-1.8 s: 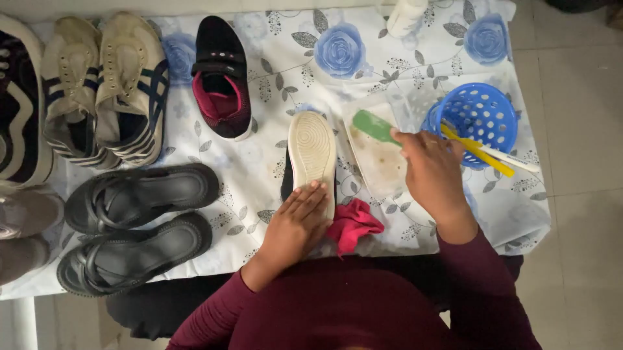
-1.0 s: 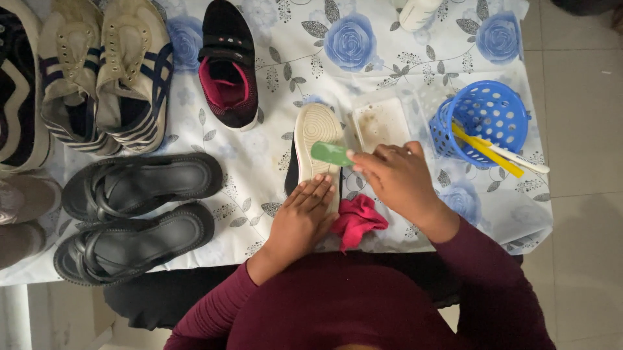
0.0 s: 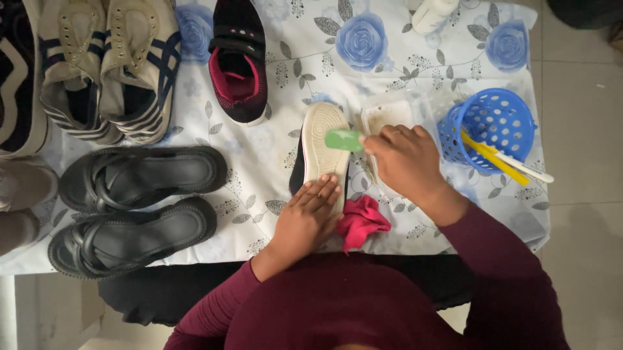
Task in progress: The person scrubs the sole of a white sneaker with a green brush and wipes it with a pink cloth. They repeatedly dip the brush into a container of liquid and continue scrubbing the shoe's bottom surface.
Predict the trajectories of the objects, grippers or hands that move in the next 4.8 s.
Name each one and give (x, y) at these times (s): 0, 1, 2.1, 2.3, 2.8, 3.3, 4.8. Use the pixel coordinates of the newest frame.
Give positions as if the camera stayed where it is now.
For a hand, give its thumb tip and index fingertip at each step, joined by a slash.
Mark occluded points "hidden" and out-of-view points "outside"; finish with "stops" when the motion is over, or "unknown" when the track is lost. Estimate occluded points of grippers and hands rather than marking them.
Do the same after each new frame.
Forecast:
green brush: (350, 142) (344, 157) (340, 148) (349, 159) (342, 150) (327, 156) (331, 164)
right hand: (371, 145)/(373, 150) (370, 163)/(363, 166) (360, 161)/(352, 158) (369, 169)/(365, 162) (358, 162)/(352, 156) (345, 166)/(335, 163) (366, 175)/(346, 161)

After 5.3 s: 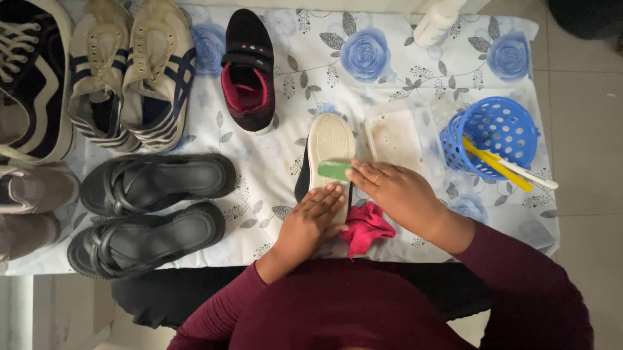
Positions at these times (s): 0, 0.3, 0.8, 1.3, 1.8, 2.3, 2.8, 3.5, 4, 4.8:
green brush: (339, 171) (331, 174) (341, 172) (347, 166) (352, 164) (341, 170) (334, 160) (323, 136) (330, 127) (335, 132)
right hand: (371, 182)/(352, 167) (366, 184)/(346, 171) (370, 187)/(352, 171) (374, 187)/(360, 169) (376, 186)/(363, 168) (361, 199)/(351, 177) (343, 196)/(343, 169) (333, 180)/(331, 141) (339, 157)/(339, 133) (343, 159)/(345, 137)

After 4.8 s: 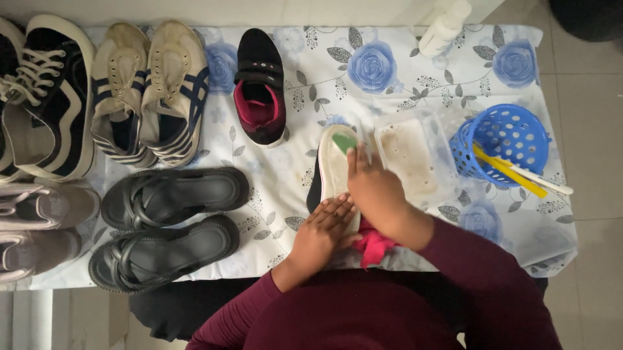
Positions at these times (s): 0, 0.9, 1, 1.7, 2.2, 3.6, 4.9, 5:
green brush: (346, 144) (334, 160) (331, 154) (336, 158) (349, 154) (351, 142) (362, 176) (358, 159)
right hand: (354, 170)/(355, 148) (342, 194)/(341, 173) (339, 185)/(338, 165) (344, 195)/(344, 167) (350, 190)/(354, 165) (348, 177)/(358, 151) (363, 209)/(370, 186) (357, 194)/(366, 171)

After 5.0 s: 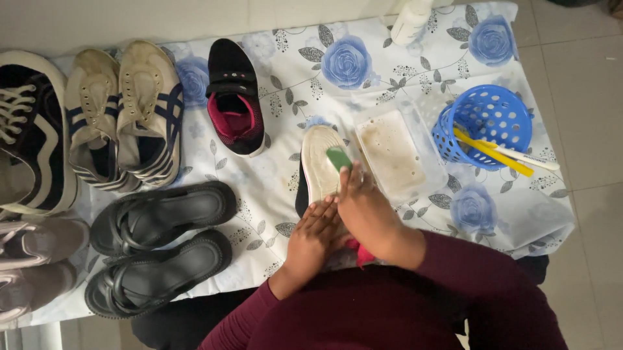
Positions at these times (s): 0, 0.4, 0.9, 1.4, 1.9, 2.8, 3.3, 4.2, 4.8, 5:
green brush: (340, 159) (327, 130) (318, 126) (323, 123) (317, 130) (313, 134) (326, 149) (312, 131) (313, 138) (312, 148)
right hand: (342, 195)/(349, 171) (328, 154)/(332, 138) (330, 145)/(327, 130) (330, 141)/(329, 128) (327, 150)/(324, 134) (329, 154)/(325, 137) (340, 177)/(336, 152) (328, 158)/(320, 134) (331, 165)/(322, 144) (330, 188)/(320, 155)

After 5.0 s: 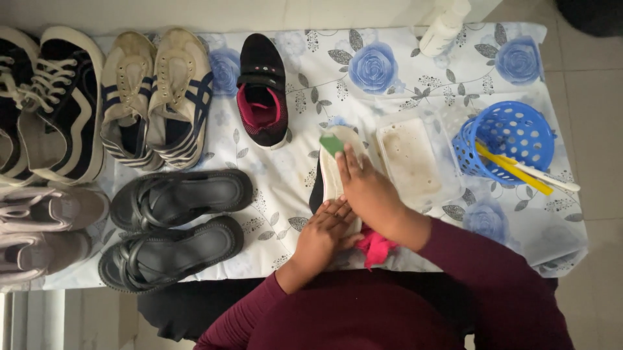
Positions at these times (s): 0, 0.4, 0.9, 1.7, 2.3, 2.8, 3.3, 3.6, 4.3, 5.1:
green brush: (333, 146) (346, 148) (349, 161) (338, 146) (352, 158) (357, 164) (358, 158) (350, 139) (352, 131) (340, 128)
right hand: (347, 188)/(341, 154) (362, 176)/(355, 152) (365, 193)/(358, 168) (356, 175)/(346, 152) (366, 183)/(360, 164) (360, 205)/(364, 175) (354, 200)/(364, 168) (349, 171)/(356, 145) (352, 157)/(358, 139) (356, 153)/(350, 131)

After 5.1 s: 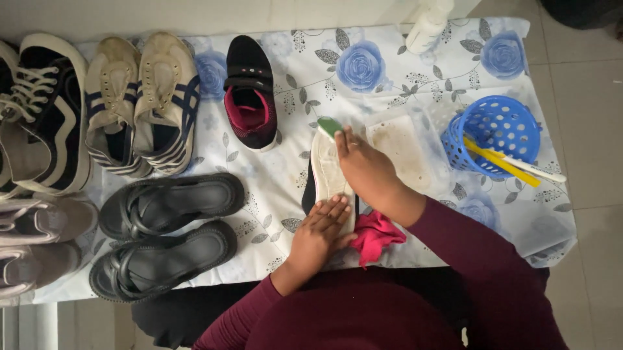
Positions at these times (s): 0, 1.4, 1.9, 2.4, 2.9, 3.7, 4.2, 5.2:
green brush: (330, 128) (438, 177) (444, 166) stops
pink cloth: (376, 236) (376, 236) (394, 230) (345, 154) (327, 138) (317, 143) (318, 144) (334, 197)
left hand: (360, 231)/(351, 207) (376, 249)/(380, 225) (380, 233)/(381, 223) (339, 162)/(333, 151) (340, 158)/(329, 124) (336, 270)/(346, 179) (347, 255)/(350, 194) (350, 250)/(335, 206)
right hand: (347, 152)/(341, 131) (444, 199)/(428, 183) (403, 243)/(397, 212) (364, 159)/(356, 143) (341, 127)/(335, 120) (337, 143)/(338, 137) (332, 141)/(324, 134) (355, 205)/(357, 206)

